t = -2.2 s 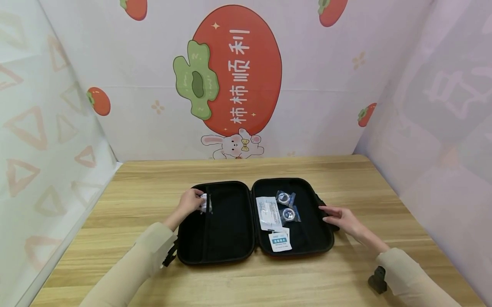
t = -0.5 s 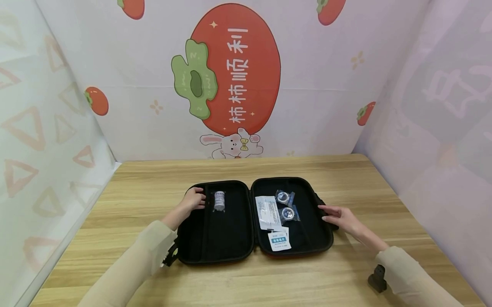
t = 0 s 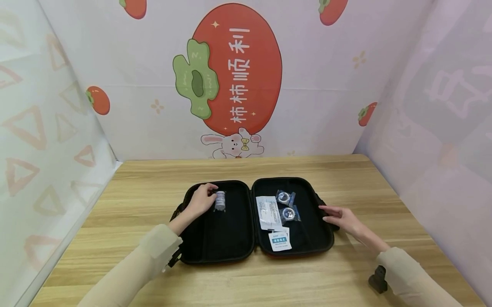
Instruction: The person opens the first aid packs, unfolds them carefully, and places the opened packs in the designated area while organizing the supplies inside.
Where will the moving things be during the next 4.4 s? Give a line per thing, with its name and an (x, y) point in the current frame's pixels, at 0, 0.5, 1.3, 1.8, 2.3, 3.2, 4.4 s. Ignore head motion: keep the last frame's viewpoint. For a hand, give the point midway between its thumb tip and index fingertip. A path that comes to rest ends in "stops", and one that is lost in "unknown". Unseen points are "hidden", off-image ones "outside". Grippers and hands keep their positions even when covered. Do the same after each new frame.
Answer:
teal and white dressing packet: (268, 212) (268, 212) (268, 212) (269, 212) (269, 213) (270, 205) (242, 204)
left hand: (216, 192) (244, 206) (267, 225) (267, 225) (267, 224) (265, 206) (235, 194)

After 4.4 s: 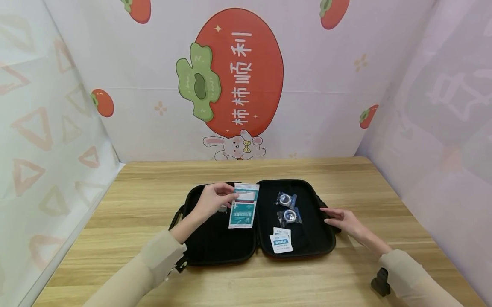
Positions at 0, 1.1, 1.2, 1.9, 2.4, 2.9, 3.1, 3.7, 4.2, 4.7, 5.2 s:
teal and white dressing packet: (244, 206) (199, 210) (195, 212) (187, 226) (193, 230) (199, 232) (203, 232) (214, 233) (221, 234) stops
left hand: (237, 195) (186, 200) (183, 202) (175, 215) (181, 220) (189, 221) (192, 222) (202, 223) (205, 225) stops

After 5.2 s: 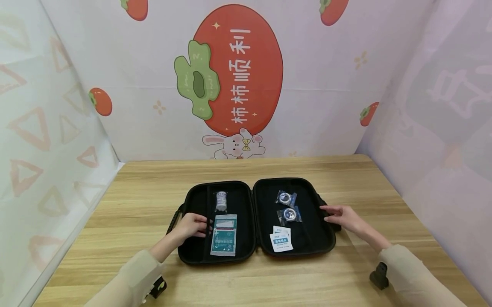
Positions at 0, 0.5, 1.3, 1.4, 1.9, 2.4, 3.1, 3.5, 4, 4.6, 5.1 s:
tape roll in clear wrapper: (284, 198) (284, 198) (284, 198) (284, 198) (284, 198) (284, 197) (285, 198) (287, 195) (295, 189) (304, 189) (301, 193)
left hand: (207, 226) (202, 224) (181, 216) (180, 217) (180, 221) stops
right hand: (324, 213) (323, 208) (304, 194) (300, 193) (289, 195) (285, 198) (286, 199) (288, 197) (296, 191) (305, 189) (301, 193)

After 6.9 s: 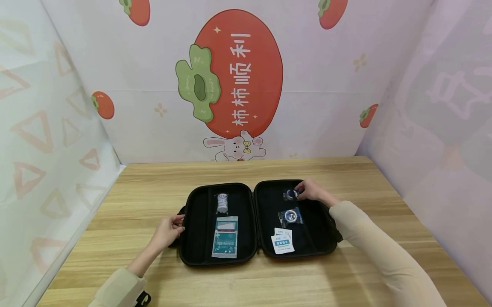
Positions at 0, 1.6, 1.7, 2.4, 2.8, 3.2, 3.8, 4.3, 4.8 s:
tape roll in clear wrapper: (291, 194) (279, 194) stops
tape roll in clear wrapper: (291, 216) (291, 216) (291, 216) (291, 216) (291, 216) (290, 216) (291, 216) (292, 213) (298, 209)
right hand: (297, 195) (294, 191) (294, 191) (295, 199) (292, 209) (291, 217) (292, 218) (294, 216) (299, 211)

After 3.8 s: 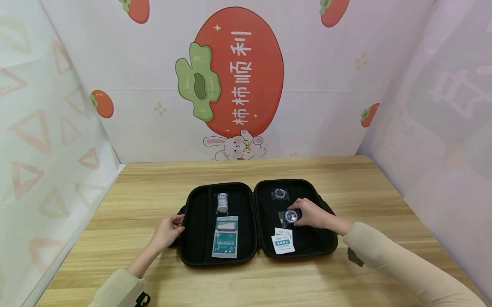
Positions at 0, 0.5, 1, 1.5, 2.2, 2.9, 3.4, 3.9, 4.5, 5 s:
tape roll in clear wrapper: (291, 216) (293, 213) (298, 208) (306, 206) (313, 202) (308, 205) (305, 205) (296, 206) (294, 206) (289, 207)
right hand: (292, 218) (295, 216) (300, 211) (307, 206) (315, 204) (309, 206) (307, 207) (300, 205) stops

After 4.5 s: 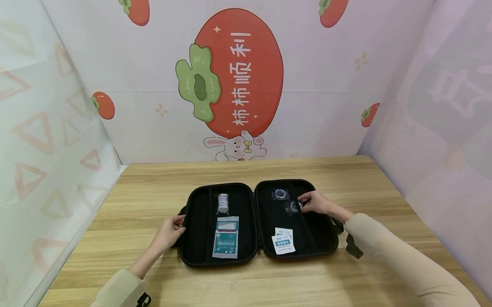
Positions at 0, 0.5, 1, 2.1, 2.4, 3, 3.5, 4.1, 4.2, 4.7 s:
tape roll in clear wrapper: (294, 206) (289, 207) (285, 207) stops
right hand: (300, 207) (297, 207) (295, 206) (298, 207) (304, 207) (295, 219) (287, 237) (284, 245) stops

